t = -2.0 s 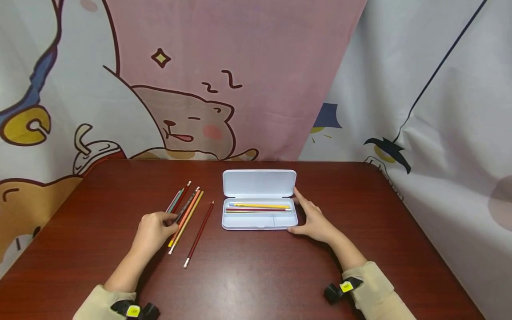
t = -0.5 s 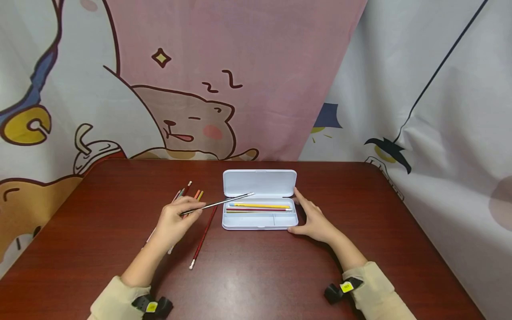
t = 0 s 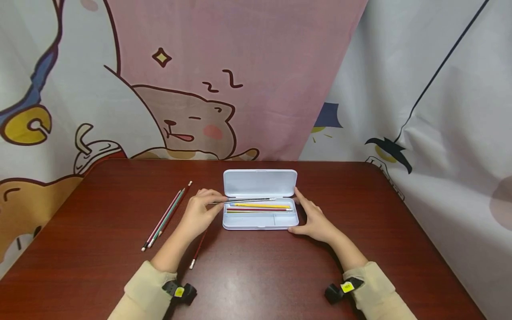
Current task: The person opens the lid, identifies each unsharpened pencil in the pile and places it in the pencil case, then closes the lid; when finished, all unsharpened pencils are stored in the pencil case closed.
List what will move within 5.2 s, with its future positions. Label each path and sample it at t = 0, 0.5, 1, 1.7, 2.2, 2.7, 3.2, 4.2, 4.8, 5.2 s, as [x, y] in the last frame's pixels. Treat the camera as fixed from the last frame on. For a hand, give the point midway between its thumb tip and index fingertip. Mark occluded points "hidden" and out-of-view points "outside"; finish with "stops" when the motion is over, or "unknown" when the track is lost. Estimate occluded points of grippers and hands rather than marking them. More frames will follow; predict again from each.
black pencil: [240, 201] [253, 201] [258, 203] stops
orange pencil: [185, 217] [185, 217] [185, 217] [185, 217] [185, 217] [185, 217] [185, 217] [188, 219] [190, 209] [203, 207]
left hand: [231, 203] [247, 201] [253, 204] [253, 203] [243, 205] [216, 212] [192, 218] [190, 225] [186, 217] [197, 213]

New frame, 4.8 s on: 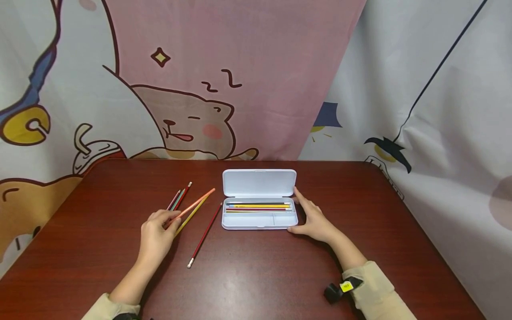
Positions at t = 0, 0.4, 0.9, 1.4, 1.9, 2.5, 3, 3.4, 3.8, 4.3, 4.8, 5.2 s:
orange pencil: [189, 209] [202, 207] [228, 206] [252, 204] [258, 205] [258, 210] stops
left hand: [185, 217] [197, 213] [222, 209] [245, 205] [257, 205] [255, 205] [239, 206] [218, 208] [203, 209] [198, 215] [198, 220] [198, 215]

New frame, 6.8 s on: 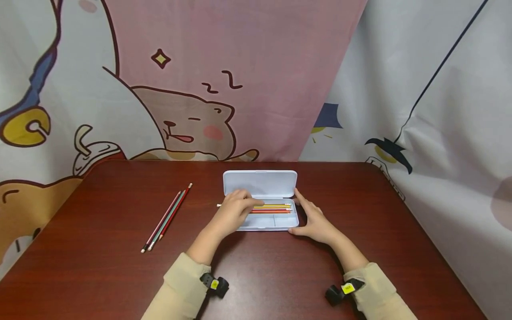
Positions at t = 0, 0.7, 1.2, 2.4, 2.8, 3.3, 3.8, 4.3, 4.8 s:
white pencil case: [261, 202] [261, 202] [261, 202] [261, 202] [260, 203] [261, 205] [261, 211] stops
left hand: [264, 207] [268, 209] [267, 206] [239, 177] [238, 180] [238, 190] [237, 207] [240, 231] [242, 240]
right hand: [297, 210] [297, 210] [297, 210] [298, 210] [298, 210] [303, 200] [301, 208] [300, 231] [299, 240]

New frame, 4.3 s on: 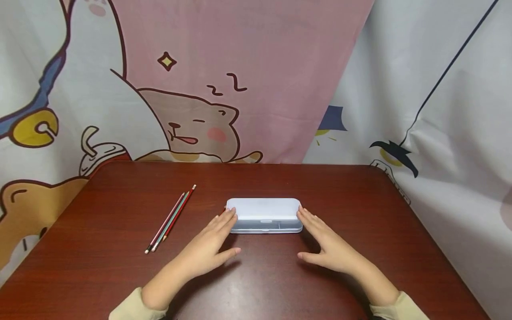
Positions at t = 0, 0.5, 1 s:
left hand: [243, 233] [245, 242] [247, 244]
right hand: [304, 234] [303, 242] [303, 244]

